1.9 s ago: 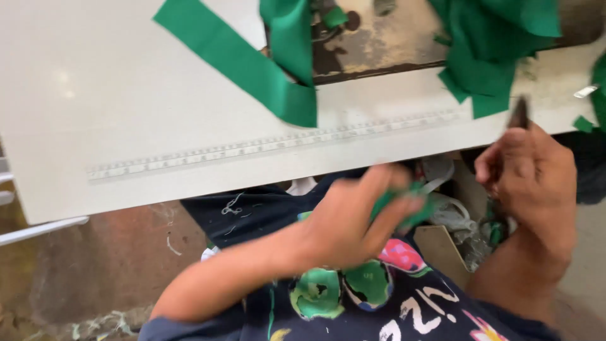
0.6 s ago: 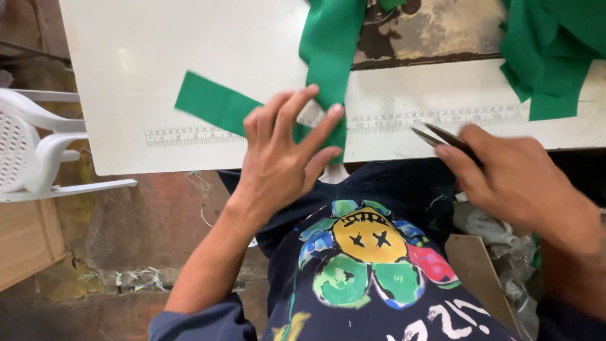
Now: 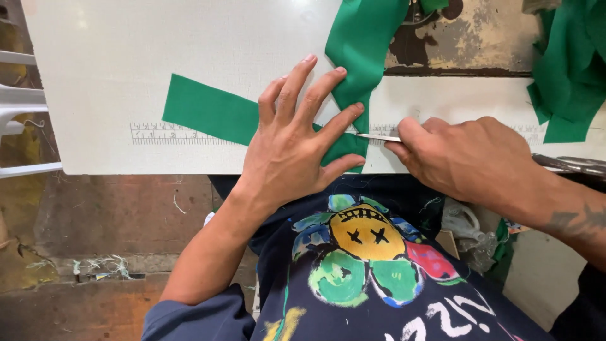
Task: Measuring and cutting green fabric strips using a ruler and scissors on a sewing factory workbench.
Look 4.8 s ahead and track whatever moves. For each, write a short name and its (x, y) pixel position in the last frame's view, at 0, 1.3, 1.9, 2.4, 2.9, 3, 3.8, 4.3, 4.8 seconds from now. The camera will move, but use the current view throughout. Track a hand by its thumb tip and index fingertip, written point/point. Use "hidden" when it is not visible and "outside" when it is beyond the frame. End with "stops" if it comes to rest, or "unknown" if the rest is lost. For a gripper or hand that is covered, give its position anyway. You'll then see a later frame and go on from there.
large metal tailor's scissors: (488, 154) (567, 250) (473, 194) (500, 181) (477, 162) (475, 163) (468, 175) (484, 135) (458, 122)
green fabric strip: (241, 118) (546, 82) stops
green fabric strip: hidden (347, 42) (259, 81) (240, 147) (239, 155) (239, 153) (227, 120) (226, 135) (218, 137)
green fabric strip: hidden hidden (355, 13) (365, 49) (363, 51) (362, 49) (328, 41) (320, 64) (311, 70)
left hand: (368, 158)/(358, 109) (456, 66)/(490, 41) (230, 106)/(192, 74) (359, 162)/(350, 121) (359, 162)/(353, 123) (360, 162)/(352, 119) (339, 146)/(288, 69) (342, 156)/(339, 125) (340, 160)/(336, 126)
right hand: (392, 153)/(427, 144) outside/(577, 191) (369, 167)/(358, 116) (415, 171)/(440, 168) (377, 157)/(415, 152) (375, 158)/(413, 152) (357, 172)/(338, 117) (379, 128)/(417, 121) (352, 119)/(396, 116)

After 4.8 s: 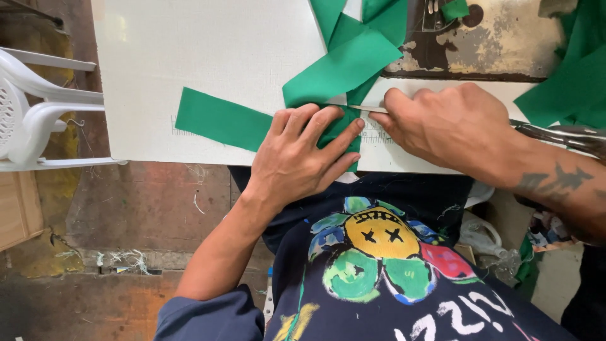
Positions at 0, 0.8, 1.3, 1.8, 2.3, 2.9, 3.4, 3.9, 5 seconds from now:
large metal tailor's scissors: (478, 123) outside (554, 258) (513, 158) (498, 150) (485, 151) (487, 135) (498, 151) (540, 188)
green fabric strip: (251, 128) outside outside hidden hidden hidden hidden hidden hidden
green fabric strip: (339, 68) outside outside hidden hidden hidden hidden hidden hidden
green fabric strip: hidden (363, 5) (363, 5) (349, 55) (327, 60) (324, 68) (317, 80) (310, 134) (567, 85)
green fabric strip: hidden hidden hidden (401, 49) (397, 40) (397, 40) (397, 40) (397, 40) (431, 137)
left hand: (361, 154)/(358, 122) outside/(604, 60) (447, 105)/(474, 82) (367, 133)/(360, 97) (372, 125)/(348, 79) (381, 139)/(353, 76) (372, 155)/(358, 110) (357, 186)/(344, 185) (381, 165)/(386, 139)
right hand: (374, 119)/(416, 117) outside/(590, 244) (570, 222)/(544, 233) (409, 144)/(387, 99) (425, 138)/(448, 139) (379, 132)/(412, 127) (392, 119)/(425, 112) (454, 134)/(471, 144) (489, 165)/(513, 190)

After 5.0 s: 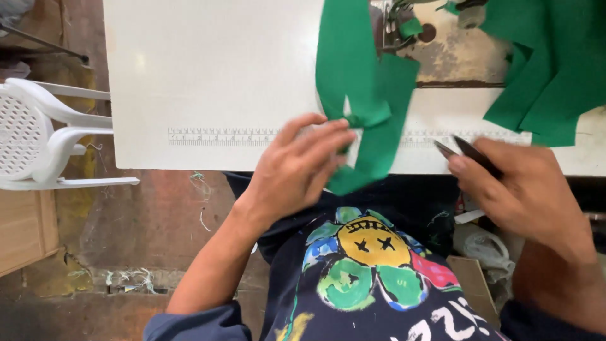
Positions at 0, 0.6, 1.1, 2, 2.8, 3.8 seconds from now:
large metal tailor's scissors: (502, 180) (484, 191) (471, 164) (496, 148) (516, 191) (523, 181)
green fabric strip: (383, 133) (410, 145) (410, 133) (411, 162) stops
green fabric strip: (331, 66) (332, 65) (330, 59) (333, 83) (329, 93) (319, 98)
green fabric strip: (362, 62) (370, 57) (371, 56) (358, 51) (343, 55) (340, 58)
left hand: (349, 163)/(353, 139) (366, 161)/(354, 84) (373, 160)/(359, 85) (364, 158)/(376, 136) (404, 146)/(404, 110) (405, 160)/(399, 115)
right hand: (454, 161)/(479, 185) (408, 192)/(434, 190) (382, 152)/(409, 141) (408, 126)/(434, 124) (458, 170)/(485, 165) (438, 156)/(464, 160)

